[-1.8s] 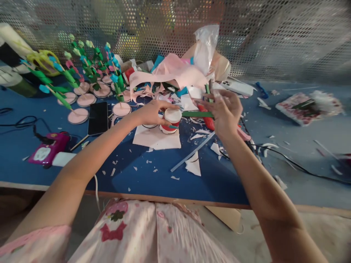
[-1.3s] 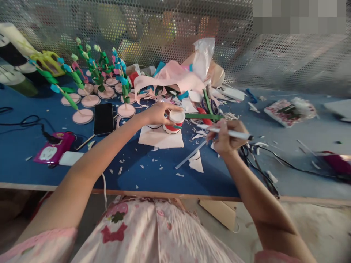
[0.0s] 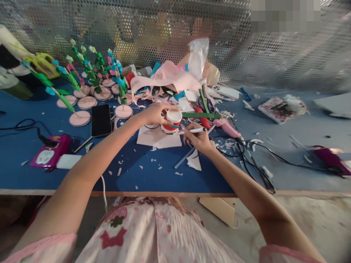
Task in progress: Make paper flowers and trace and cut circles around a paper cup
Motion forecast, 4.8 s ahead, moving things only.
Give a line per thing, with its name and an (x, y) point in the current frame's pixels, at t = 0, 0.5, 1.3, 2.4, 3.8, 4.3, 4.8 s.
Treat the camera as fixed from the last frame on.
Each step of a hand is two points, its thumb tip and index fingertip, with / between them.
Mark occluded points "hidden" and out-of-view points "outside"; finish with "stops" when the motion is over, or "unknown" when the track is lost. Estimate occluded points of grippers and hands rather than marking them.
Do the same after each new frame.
white marker pen: (192, 131) (192, 121) (189, 110) (180, 100) hidden (190, 109) (192, 125)
right hand: (182, 131)/(186, 135) (187, 116)/(192, 123) (181, 106)/(186, 112) (168, 102)/(171, 107) (162, 97)/(162, 100) (180, 105)/(187, 112) (185, 121)/(190, 129)

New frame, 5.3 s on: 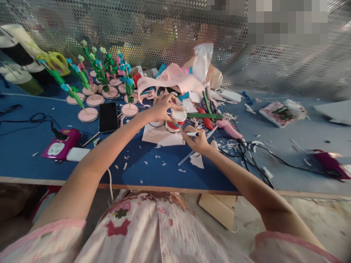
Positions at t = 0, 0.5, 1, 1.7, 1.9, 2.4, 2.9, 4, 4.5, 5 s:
red and white paper cup: (177, 120) (177, 120) (178, 120) (177, 121) (177, 120) (171, 98) (151, 117) (156, 125) (156, 125) (168, 132)
white marker pen: (191, 134) (176, 140) (163, 140) (173, 144) (181, 146) (175, 147) (190, 126) (185, 126) (191, 119) (183, 130)
teal marker cap: (177, 126) (178, 126) (178, 126) (178, 125) (179, 125) (177, 102) (157, 120) (151, 108) (153, 120) hidden
left hand: (177, 123)/(181, 112) (177, 124)/(181, 112) (177, 124)/(182, 112) (177, 124)/(182, 112) (178, 125)/(183, 112) (175, 103)/(181, 82) (156, 120)/(157, 98) (152, 112)/(152, 104) (156, 121)/(144, 114) (152, 141)/(154, 117)
right hand: (180, 132)/(184, 138) (170, 138)/(169, 140) (163, 136)/(156, 133) (172, 142)/(168, 143) (176, 141)/(178, 147) (169, 151)/(171, 148) (181, 132)/(178, 128) (172, 141)/(183, 133) (182, 135)/(190, 127) (165, 146)/(182, 135)

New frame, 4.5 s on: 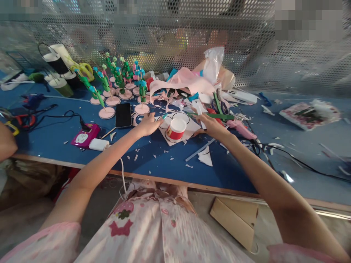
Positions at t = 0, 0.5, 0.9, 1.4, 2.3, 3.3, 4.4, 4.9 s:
red and white paper cup: (177, 129) (177, 129) (179, 124) (180, 122) stops
white marker pen: (200, 117) (191, 126) (193, 120) (194, 119) (194, 119) (196, 118) (194, 120) (193, 117)
teal marker cap: (163, 118) hidden hidden hidden (189, 122) (187, 123) (185, 121) (184, 124)
white paper sheet with traced circles: (178, 127) (174, 127) (169, 127) stops
left hand: (166, 118)/(155, 113) (162, 137)/(164, 115) (162, 137)/(156, 120) (164, 137)/(156, 120) (183, 117)/(193, 103) (181, 117)/(187, 108) (178, 115)/(193, 112) (179, 119)/(190, 115)
right hand: (191, 133)/(200, 125) (174, 140)/(190, 131) (179, 132)/(192, 124) (179, 129)/(191, 122) (180, 127)/(192, 121) (179, 129)/(193, 118) (180, 129)/(192, 118) (179, 127)/(191, 121)

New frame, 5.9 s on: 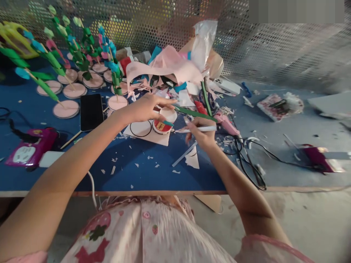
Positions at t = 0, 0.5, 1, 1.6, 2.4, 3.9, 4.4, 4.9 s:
white marker pen: (197, 129) (200, 123) (196, 129) (178, 145) (159, 145) (184, 125) (190, 117) (191, 118)
right hand: (187, 122)/(188, 132) (195, 110)/(193, 124) (187, 121)/(187, 132) (168, 145)/(161, 142) (158, 143)/(150, 140) (180, 127)/(181, 127) (186, 119)/(185, 120) (185, 119)/(184, 121)

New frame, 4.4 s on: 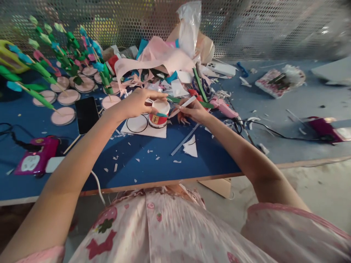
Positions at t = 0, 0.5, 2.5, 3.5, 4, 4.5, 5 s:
white marker pen: (183, 107) (184, 107) hidden (159, 85) (179, 96) (194, 123) (140, 139)

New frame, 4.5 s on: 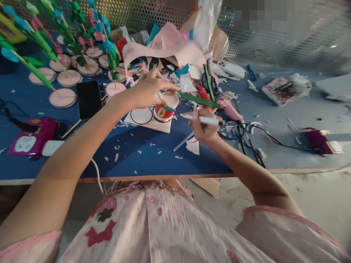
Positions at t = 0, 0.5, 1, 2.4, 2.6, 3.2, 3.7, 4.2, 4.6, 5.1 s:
red and white paper cup: (166, 107) (167, 106) (167, 105) (166, 105) (178, 96) (193, 95) (198, 97) (203, 91) stops
white marker pen: (202, 119) (144, 130) (143, 125) hidden (194, 95) (212, 92) (224, 107) (196, 99) (190, 96) (192, 100)
teal marker cap: (170, 109) (170, 109) (171, 110) (171, 103) (173, 88) hidden hidden hidden (158, 94) (156, 61)
left hand: (170, 105)/(177, 91) (166, 105)/(177, 92) (168, 105)/(176, 93) (165, 101)/(180, 89) (163, 87)/(178, 68) (121, 99)/(128, 95) (122, 100)/(131, 84) unknown
right hand: (190, 113)/(187, 119) (140, 123)/(143, 121) (143, 118)/(145, 119) unknown

